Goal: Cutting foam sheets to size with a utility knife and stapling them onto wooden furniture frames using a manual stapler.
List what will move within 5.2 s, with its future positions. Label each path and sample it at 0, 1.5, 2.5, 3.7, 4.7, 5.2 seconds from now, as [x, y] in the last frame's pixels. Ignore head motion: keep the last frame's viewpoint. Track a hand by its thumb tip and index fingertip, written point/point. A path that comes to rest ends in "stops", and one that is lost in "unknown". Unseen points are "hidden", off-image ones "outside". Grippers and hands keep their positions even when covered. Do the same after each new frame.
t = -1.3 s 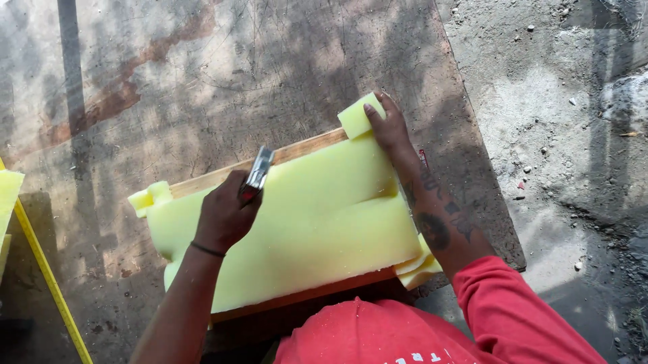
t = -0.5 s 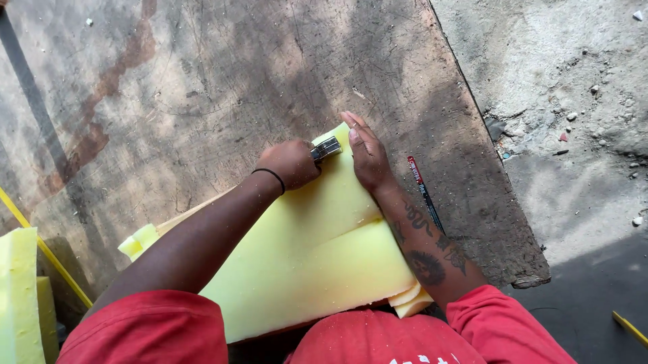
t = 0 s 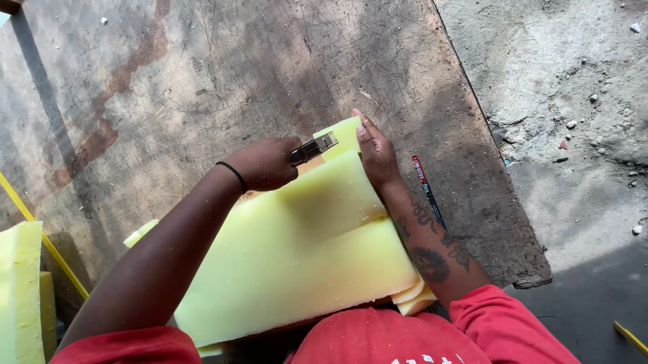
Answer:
metal staple gun: [312, 149] outside outside outside hidden hidden
small yellow foam block: [339, 138] [330, 233] stops
left hand: [288, 170]/[290, 168] outside outside outside unknown
right hand: [361, 128]/[354, 111] outside outside outside [93, 334]/[88, 332] [89, 330]/[88, 332]

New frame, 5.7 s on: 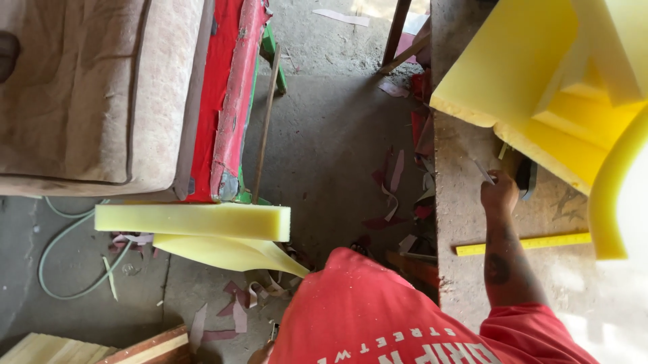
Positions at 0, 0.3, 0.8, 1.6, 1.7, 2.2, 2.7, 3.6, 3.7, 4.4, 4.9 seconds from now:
metal staple gun: [273, 336] [242, 330] [255, 334] outside outside outside outside outside outside outside outside
left hand: [284, 346]/[284, 339] [252, 317]/[243, 332] [264, 319]/[262, 319] outside outside outside outside outside outside outside outside
right hand: [487, 183]/[487, 172] [482, 185]/[482, 172] [484, 196]/[481, 178] outside outside outside outside outside outside outside outside

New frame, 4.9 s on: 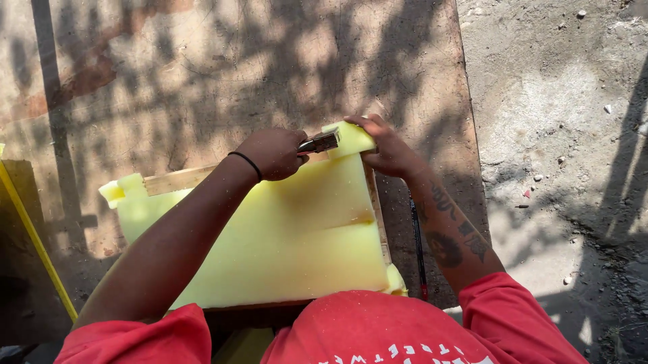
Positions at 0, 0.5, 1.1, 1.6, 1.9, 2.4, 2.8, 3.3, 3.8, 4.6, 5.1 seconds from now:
metal staple gun: [317, 144] [331, 152] [337, 144] [348, 136] [310, 160] [147, 340] [105, 296] [109, 278] stops
small yellow foam block: [349, 139] [357, 136] [357, 137] [362, 135] [348, 137] [337, 141] [334, 157] stops
thin red and black cutting blade: [418, 248] [418, 248] [418, 248] [418, 248] [418, 248] [418, 248] [418, 248] [418, 248] [418, 248] [411, 214] [441, 202]
left hand: [302, 158]/[296, 155] [317, 161]/[314, 160] [319, 157]/[315, 148] [327, 144]/[321, 143] [300, 177]/[289, 172] [162, 335]/[162, 338] [122, 301]/[124, 300] [121, 190]/[116, 174] [133, 181]/[111, 170] [151, 359]/[140, 353] [142, 331]/[136, 323]
right hand: [368, 153]/[346, 119] [366, 152]/[352, 121] [375, 144]/[372, 120] [385, 140]/[394, 114] [360, 130]/[361, 118] [365, 120]/[373, 111] [389, 144]/[400, 129] [412, 296]/[418, 284] [402, 292]/[411, 284] [430, 250]/[438, 237] [454, 236]/[460, 227]

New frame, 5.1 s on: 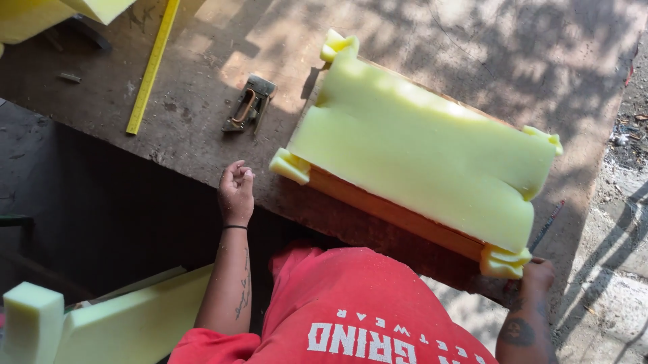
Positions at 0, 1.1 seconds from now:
thin red and black cutting blade: [545, 229] [393, 164]
left hand: [247, 172]/[243, 162] [350, 173]/[362, 154]
right hand: [527, 263]/[533, 260] [402, 235]/[408, 225]

